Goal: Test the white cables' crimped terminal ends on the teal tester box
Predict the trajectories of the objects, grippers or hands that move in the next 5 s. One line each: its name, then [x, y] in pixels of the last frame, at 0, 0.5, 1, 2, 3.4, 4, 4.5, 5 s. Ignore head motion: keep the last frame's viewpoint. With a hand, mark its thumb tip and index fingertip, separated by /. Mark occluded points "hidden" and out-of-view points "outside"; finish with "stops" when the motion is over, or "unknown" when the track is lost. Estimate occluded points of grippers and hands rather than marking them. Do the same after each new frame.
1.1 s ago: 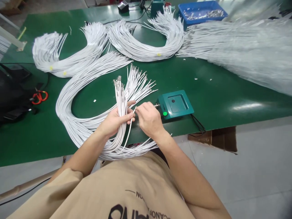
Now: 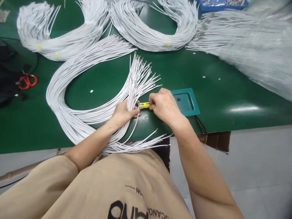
bunch of white cables: [131, 100] [125, 101] [125, 105] [120, 104] [121, 104] [122, 103] [122, 103] [125, 101]
left hand: [141, 111]/[139, 103] [136, 109]/[135, 101] [138, 118]/[137, 110] [138, 114]/[130, 110] [134, 112]/[132, 112] [135, 111]/[130, 109] [136, 112]/[139, 101] [137, 111]/[139, 103]
right hand: [153, 103]/[151, 105] [129, 131]/[126, 135] [138, 108]/[137, 111] [135, 106]/[134, 108] [142, 104]/[136, 104] [134, 107]/[135, 109] [140, 105]/[137, 106] [141, 107]/[140, 112]

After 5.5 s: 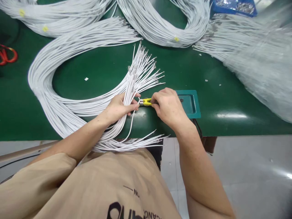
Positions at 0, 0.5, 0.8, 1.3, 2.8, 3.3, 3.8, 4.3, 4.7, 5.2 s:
bunch of white cables: [129, 96] [131, 97] [125, 96] [123, 98] [122, 103] [120, 100] [122, 98] [128, 98] stops
left hand: [141, 106]/[140, 96] [139, 108]/[139, 99] [137, 107]/[136, 97] [136, 108]/[136, 104] [142, 113]/[128, 112] [140, 110]/[128, 110] [137, 110]/[140, 100] [141, 108]/[139, 98] stops
right hand: [155, 102]/[153, 104] [155, 101]/[152, 101] [137, 113]/[135, 115] [129, 136]/[129, 139] [143, 92]/[136, 100] [143, 100]/[139, 101] [140, 106]/[137, 109] [156, 103]/[151, 102] [143, 103]/[143, 97] [146, 101]/[146, 103]

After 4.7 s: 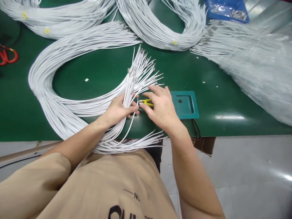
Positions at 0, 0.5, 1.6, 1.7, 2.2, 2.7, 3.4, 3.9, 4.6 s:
bunch of white cables: [128, 98] [128, 97] [124, 97] [124, 97] [129, 106] [125, 108] [127, 106] stops
left hand: [141, 107]/[138, 97] [141, 108]/[138, 98] [137, 108]/[136, 98] [138, 108]/[136, 101] [139, 114]/[139, 110] [142, 123]/[131, 120] [146, 117]/[128, 115] [148, 113]/[131, 112] [148, 114]/[131, 114]
right hand: [143, 103]/[143, 97] [146, 101]/[146, 103] [126, 126]/[125, 129] [126, 130]/[123, 132] [144, 96]/[145, 102] [144, 106]/[146, 108] [145, 104]/[147, 105] [150, 105]/[149, 110] [152, 102]/[146, 106]

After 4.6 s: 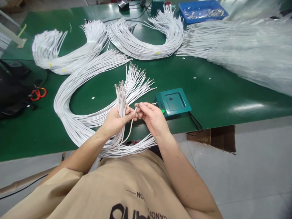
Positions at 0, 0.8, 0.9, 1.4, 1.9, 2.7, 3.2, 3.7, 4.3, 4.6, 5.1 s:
bunch of white cables: [122, 108] [125, 107] [124, 107] [125, 106] [127, 106] [121, 106] [123, 110] [120, 110] stops
left hand: [139, 113]/[126, 115] [137, 114]/[139, 103] [137, 114]/[139, 104] [138, 110]/[135, 103] [138, 112]/[135, 105] [134, 111]/[133, 107] [136, 117]/[130, 113] [136, 113]/[127, 114] [135, 113]/[128, 114] stops
right hand: [140, 102]/[137, 107] [139, 107]/[136, 112] [139, 108]/[137, 113] [149, 105]/[146, 105] [148, 105]/[146, 107] [129, 135]/[127, 138] [128, 109]/[132, 110] [134, 107]/[132, 107] [135, 108]/[135, 108] [136, 104]/[135, 106] [136, 107]/[133, 108]

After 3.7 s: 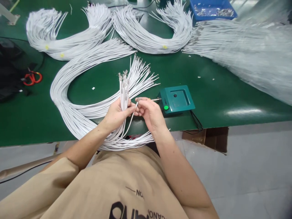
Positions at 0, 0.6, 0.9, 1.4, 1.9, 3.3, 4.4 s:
left hand: [141, 107]/[131, 107] [139, 107]/[131, 107] [138, 106]/[133, 107] [138, 106]/[132, 105] [139, 107]/[138, 97] [138, 105]/[136, 99] [138, 107]/[130, 105]
right hand: [139, 100]/[137, 99] [140, 101]/[139, 102] [142, 97]/[139, 100] [141, 100]/[137, 101] [140, 101]/[138, 106] [141, 101]/[140, 103] [134, 98]/[133, 103]

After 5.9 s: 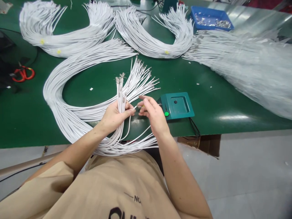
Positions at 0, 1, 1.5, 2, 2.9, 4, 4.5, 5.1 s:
bunch of white cables: [121, 104] [128, 103] [129, 104] [124, 103] [122, 103] [121, 103] [124, 104] [127, 103]
left hand: [136, 110]/[128, 110] [140, 110]/[138, 102] [139, 111]/[138, 103] [138, 111]/[137, 106] [136, 109]/[126, 109] [133, 109]/[124, 109] [137, 110]/[137, 103] [139, 109]/[138, 101]
right hand: [142, 100]/[138, 100] [154, 105]/[150, 107] [151, 102]/[147, 101] [128, 132]/[126, 135] [132, 103]/[135, 105] [136, 108]/[139, 111] [138, 106]/[137, 110] [151, 105]/[149, 106]

